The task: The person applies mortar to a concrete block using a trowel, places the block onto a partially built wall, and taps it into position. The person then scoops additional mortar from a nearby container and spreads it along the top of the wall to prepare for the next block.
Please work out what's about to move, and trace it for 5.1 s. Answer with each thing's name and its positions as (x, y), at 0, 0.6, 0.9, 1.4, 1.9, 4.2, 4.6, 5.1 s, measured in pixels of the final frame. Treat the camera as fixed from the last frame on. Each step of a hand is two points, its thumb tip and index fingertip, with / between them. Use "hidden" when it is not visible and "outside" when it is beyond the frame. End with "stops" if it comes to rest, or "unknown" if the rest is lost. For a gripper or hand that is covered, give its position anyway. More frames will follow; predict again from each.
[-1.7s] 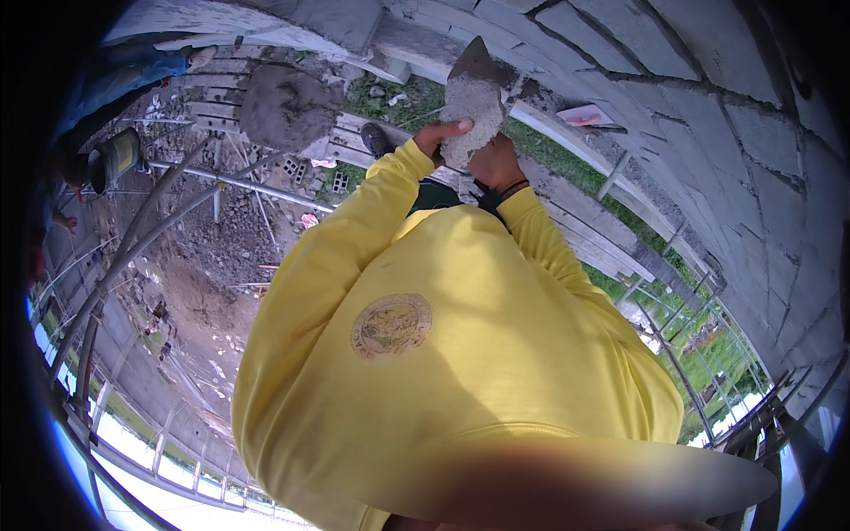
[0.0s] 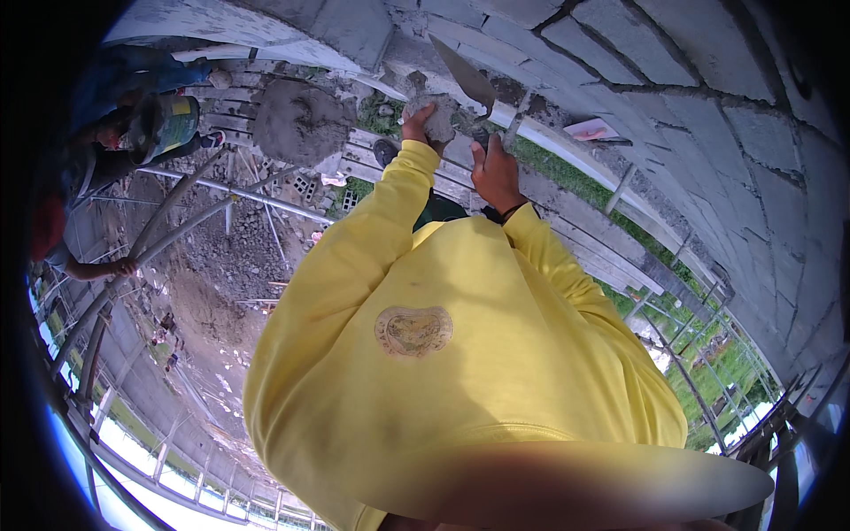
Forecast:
pointed metal trowel: (474, 88) (482, 90) (473, 108) (496, 100) (451, 128) (438, 118) (466, 147) (480, 130)
broken concrete block piece: (433, 115) (469, 141) (489, 147) (559, 116) hidden hidden (492, 137) (447, 145)
left hand: (426, 101)/(430, 97) (455, 119)/(486, 125) (487, 134)/(498, 129) (480, 108)/(502, 123) (457, 136)/(455, 138) (451, 128)/(461, 125) (490, 125)/(495, 149) (438, 132)/(459, 137)
right hand: (473, 148)/(486, 140) (491, 143)/(490, 130) (505, 162)/(507, 114) (579, 114)/(580, 82) unknown

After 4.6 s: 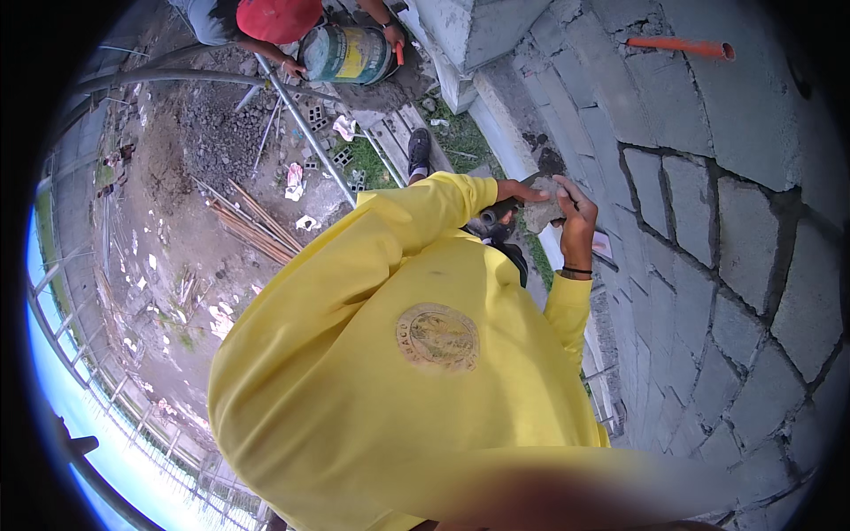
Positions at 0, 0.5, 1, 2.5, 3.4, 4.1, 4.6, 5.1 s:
pointed metal trowel: (518, 196) (532, 190) (587, 206) (608, 201) (547, 146) (528, 174) (469, 141) (456, 146)
broken concrete block piece: (545, 204) (502, 183) (512, 173) (503, 134) (524, 189) (631, 239) hidden hidden
left hand: (552, 195)/(535, 213) (507, 169)/(514, 183) (512, 165)/(524, 168) (510, 97)/(503, 119) (528, 150)/(542, 169) (524, 165)/(515, 193) (469, 156)/(485, 147) (451, 163)/(467, 149)
right hand: (560, 186)/(556, 176) (516, 196)/(496, 196) (542, 223)/(546, 231) (565, 221)/(577, 210) (553, 192)/(550, 185) (644, 246)/(656, 233) unknown

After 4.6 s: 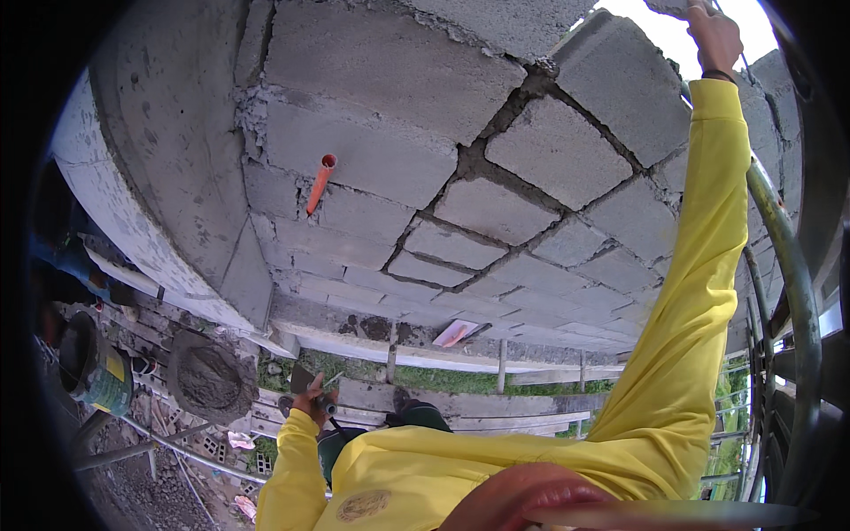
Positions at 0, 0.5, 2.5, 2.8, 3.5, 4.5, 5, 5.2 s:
pointed metal trowel: (305, 382) (303, 394) (302, 392) (312, 392) (381, 372) (436, 400) (442, 399) (444, 394)
pink plastering float: (454, 333) (454, 333) (454, 333) (454, 333) (454, 333) (454, 333) (436, 338) (452, 326)
left hand: (316, 392)/(319, 374) (312, 408)/(311, 388) (313, 401)/(306, 384) (339, 397)/(327, 383) (382, 403)/(391, 407) (444, 339)/(440, 338) (447, 322)/(444, 330) (453, 331)/(455, 336)
right hand: outside/(696, 1) outside unknown

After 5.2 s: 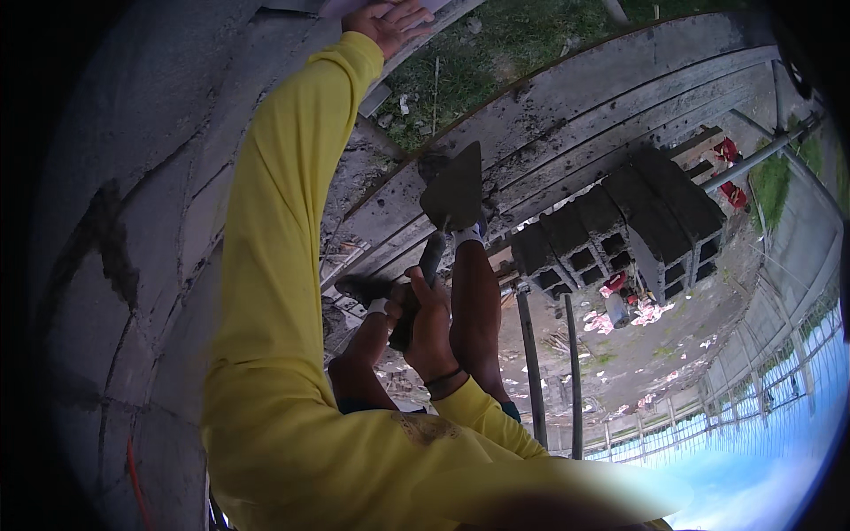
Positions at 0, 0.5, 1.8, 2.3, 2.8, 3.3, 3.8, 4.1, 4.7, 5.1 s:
pointed metal trowel: (452, 202) (416, 172) (265, 404) (314, 403) (283, 371) (321, 381) (266, 356) (264, 347) (273, 327) (287, 334)
pink plastering float: (348, 7) (308, 245) (315, 363) (339, 383) (316, 366) (326, 386) (269, 376) (277, 362) (256, 335) (277, 344)
left hand: outside (308, 212)/(330, 182) (324, 345)/(335, 334) (312, 365)/(322, 357) (301, 334)/(294, 318) (328, 351)/(316, 325) (445, 373)/(437, 352) (505, 340)/(501, 323) (592, 337)/(592, 322) (566, 322)/(567, 310)
right hand: (418, 268)/(411, 278) (406, 189)/(397, 212) (292, 411)/(285, 404) (327, 406)/(322, 391) (313, 367)/(295, 351) (330, 389)/(322, 381) (264, 353)/(258, 348) (261, 342)/(257, 336) (244, 308)/(244, 306) (261, 318)/(263, 313)

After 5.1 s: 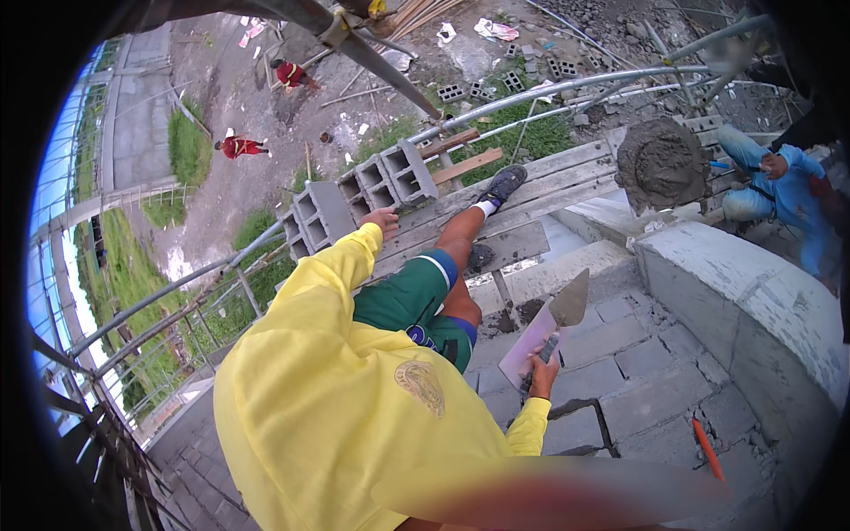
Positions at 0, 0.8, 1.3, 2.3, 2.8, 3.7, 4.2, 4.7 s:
pointed metal trowel: (567, 308) (579, 323) (556, 336) (455, 369) (432, 363) (446, 343) (461, 330) (525, 316)
pink plastering float: (531, 348) (533, 350) (507, 355) (431, 377) (410, 367) (415, 348) (427, 324) (492, 330)
hollow concrete block: (408, 173) (408, 173) (408, 173) (411, 170) (413, 170) (553, 182) (682, 193) (705, 181)
left hand: (389, 214)/(389, 207) (387, 220)/(391, 218) (397, 206)/(401, 203) (425, 182)/(407, 188) (410, 177)/(402, 176) (525, 185)/(517, 157) (671, 183)/(660, 173) (699, 170)/(689, 159)
right hand: (529, 356)/(534, 351) (534, 363)/(539, 357) (508, 371)/(513, 364) (422, 403)/(427, 401) (392, 392)/(397, 390) (400, 366)/(405, 363) (415, 330)/(418, 330) (482, 322)/(487, 327)

